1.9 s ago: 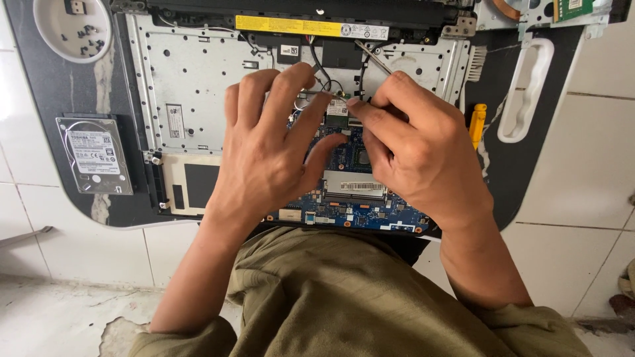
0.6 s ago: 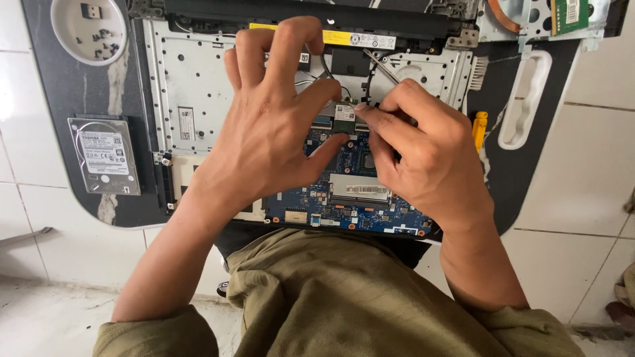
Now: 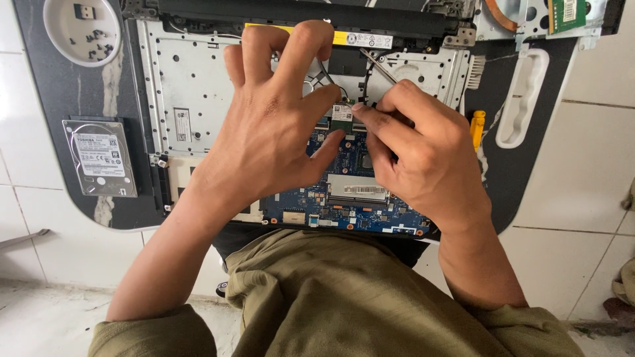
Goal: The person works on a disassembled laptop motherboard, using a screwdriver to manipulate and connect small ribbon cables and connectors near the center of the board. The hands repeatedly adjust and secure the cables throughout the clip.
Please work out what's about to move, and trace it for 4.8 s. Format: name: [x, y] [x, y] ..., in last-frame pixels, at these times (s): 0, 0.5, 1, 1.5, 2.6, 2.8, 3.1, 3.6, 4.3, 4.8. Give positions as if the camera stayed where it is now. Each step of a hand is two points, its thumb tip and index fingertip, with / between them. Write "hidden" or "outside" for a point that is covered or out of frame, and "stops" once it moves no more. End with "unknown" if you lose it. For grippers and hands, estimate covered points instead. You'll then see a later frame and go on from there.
metal tweezers: hidden hidden hidden [396, 123] [400, 123] [399, 124] [400, 124] [401, 118] [409, 114] [407, 120]
left hand: [335, 125]/[313, 109] [337, 132]/[314, 110] [338, 133]/[315, 107] [340, 122]/[317, 109] [341, 130]/[323, 101] [341, 132]/[325, 100] [342, 132]/[321, 106] [343, 124]/[328, 105] [337, 112]/[324, 101] [324, 93]/[321, 99]

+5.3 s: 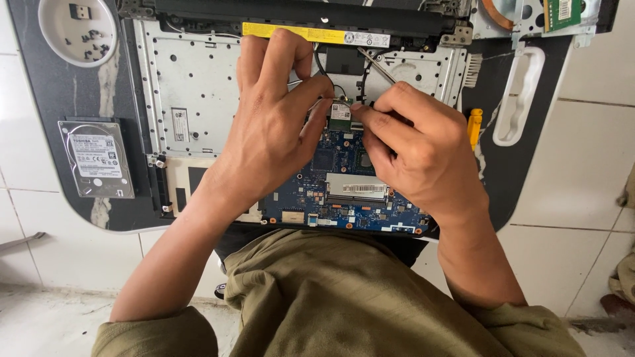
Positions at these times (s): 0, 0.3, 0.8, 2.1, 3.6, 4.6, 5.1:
metal tweezers: hidden hidden hidden [403, 112] [432, 102] [418, 78] [430, 65]
thin gray antenna cable: hidden hidden hidden hidden hidden [315, 105] [308, 125]
thin black antenna cable: [339, 88] [339, 87] [341, 87] [340, 89] [341, 89] [366, 102] [366, 102]
left hand: [322, 87]/[318, 95] [323, 86]/[319, 94] [323, 87]/[319, 93] [324, 88]/[318, 94] [322, 93]/[316, 98] [315, 120]/[317, 121] [321, 135]/[319, 135]
right hand: [361, 109]/[362, 116] [361, 109]/[362, 114] [363, 109]/[356, 110] [368, 112]/[355, 108] [377, 95]/[370, 96] [413, 81]/[402, 67] [399, 61]/[391, 66]

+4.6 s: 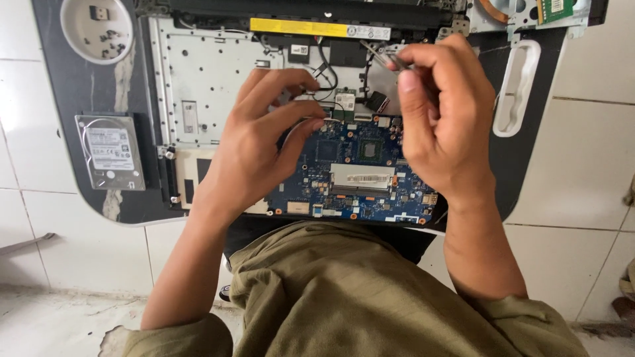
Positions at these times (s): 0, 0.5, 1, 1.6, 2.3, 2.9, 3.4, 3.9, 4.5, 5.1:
metal tweezers: [413, 71] [422, 56] [398, 88] [406, 83] [391, 94] [407, 86] [416, 82] [412, 76] [391, 97] [394, 91]
thin gray antenna cable: [319, 101] [313, 119] [322, 105] [333, 86] [342, 91] [361, 91] [378, 87] [362, 91] [352, 98] [361, 97]
left hand: [320, 115]/[321, 116] [325, 130]/[323, 129] [334, 89]/[338, 93] [312, 98]/[331, 73] [324, 100]/[323, 83] [352, 97]/[341, 94] [339, 100]/[360, 94] [346, 123]/[335, 121] [346, 100]/[350, 106] [341, 84]/[355, 97]
right hand: [407, 73]/[398, 64] [394, 54]/[387, 60] [343, 104]/[361, 89] [356, 97]/[355, 81] [380, 87]/[368, 86] [385, 77]/[380, 72] [382, 83]/[382, 68] [376, 77]/[380, 68] [358, 102]/[360, 86] [361, 102]/[366, 75]

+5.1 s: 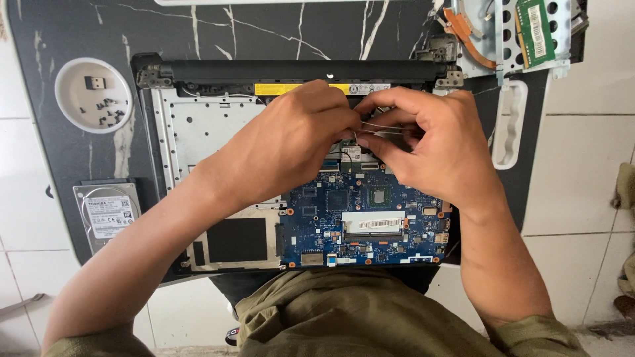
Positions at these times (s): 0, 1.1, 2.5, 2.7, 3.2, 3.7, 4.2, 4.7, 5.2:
metal tweezers: [387, 128] [399, 113] [397, 135] [398, 136] [393, 139] [397, 142] [397, 142] [396, 139] [406, 120]
thin gray antenna cable: [355, 135] hidden [360, 140] [361, 140] [359, 140] [360, 138] [359, 138] [357, 136] [339, 138]
left hand: [335, 123]/[350, 135] [345, 124]/[339, 140] [347, 123]/[337, 141] [346, 125]/[336, 142] [350, 123]/[336, 139] [353, 123]/[337, 138] [351, 121]/[338, 136] [337, 128]/[342, 129] [346, 147]/[336, 148]
right hand: [355, 138]/[359, 114] [366, 131]/[368, 104] [377, 131]/[382, 139] [377, 132]/[382, 138] [374, 128]/[377, 136] [379, 130]/[378, 141] [379, 131]/[380, 141] [377, 130]/[378, 140] [388, 105]/[391, 116]

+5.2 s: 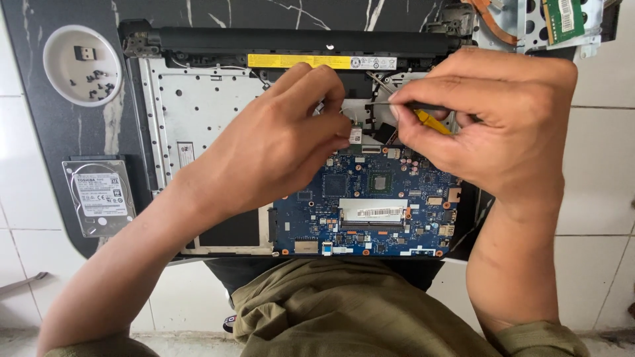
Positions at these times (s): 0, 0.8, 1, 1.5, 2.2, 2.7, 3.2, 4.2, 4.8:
metal tweezers: [412, 105] [397, 128] [397, 126] [395, 128] [401, 119] [396, 113] [389, 117] [392, 124] [388, 113]
thin gray antenna cable: [339, 124] [312, 127] [326, 127] [359, 128] [354, 124] [351, 121] [343, 122] [331, 136] [328, 138]
left hand: [347, 133]/[335, 134] [332, 115]/[332, 128] [320, 112]/[320, 130] [314, 109]/[318, 131] [298, 120]/[329, 132] [324, 126]/[332, 137] [329, 120]/[340, 92] [331, 111]/[346, 105] [333, 120]/[347, 102]
right hand: [393, 88]/[396, 100] [376, 120]/[379, 127] [376, 120]/[377, 123] [373, 122]/[377, 125] [384, 113]/[383, 116] [375, 119]/[380, 103] [358, 119]/[362, 110] [361, 131]/[365, 120] [356, 121]/[365, 121]

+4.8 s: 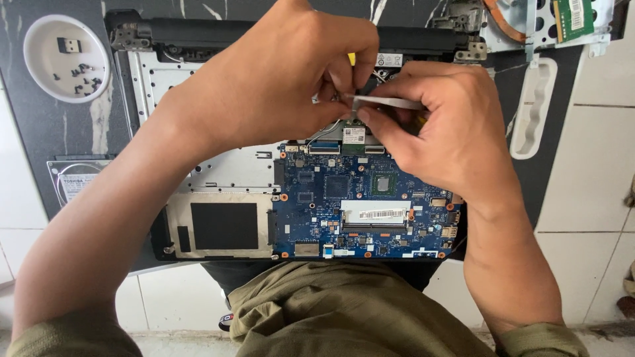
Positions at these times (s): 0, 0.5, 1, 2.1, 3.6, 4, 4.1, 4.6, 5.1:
metal tweezers: [391, 102] [396, 110] [397, 105] [396, 127] stops
left hand: [334, 108]/[350, 89] [329, 108]/[349, 95] [325, 96]/[352, 95] [322, 100]/[350, 99] [335, 94]/[354, 102] stops
right hand: [358, 110]/[367, 110] [360, 121]/[369, 111] [361, 116]/[372, 111] [373, 121]/[369, 115] [368, 122]/[366, 118] [367, 119]/[368, 119] [368, 118]/[370, 119] [367, 120]/[367, 121] [365, 120]/[364, 122]

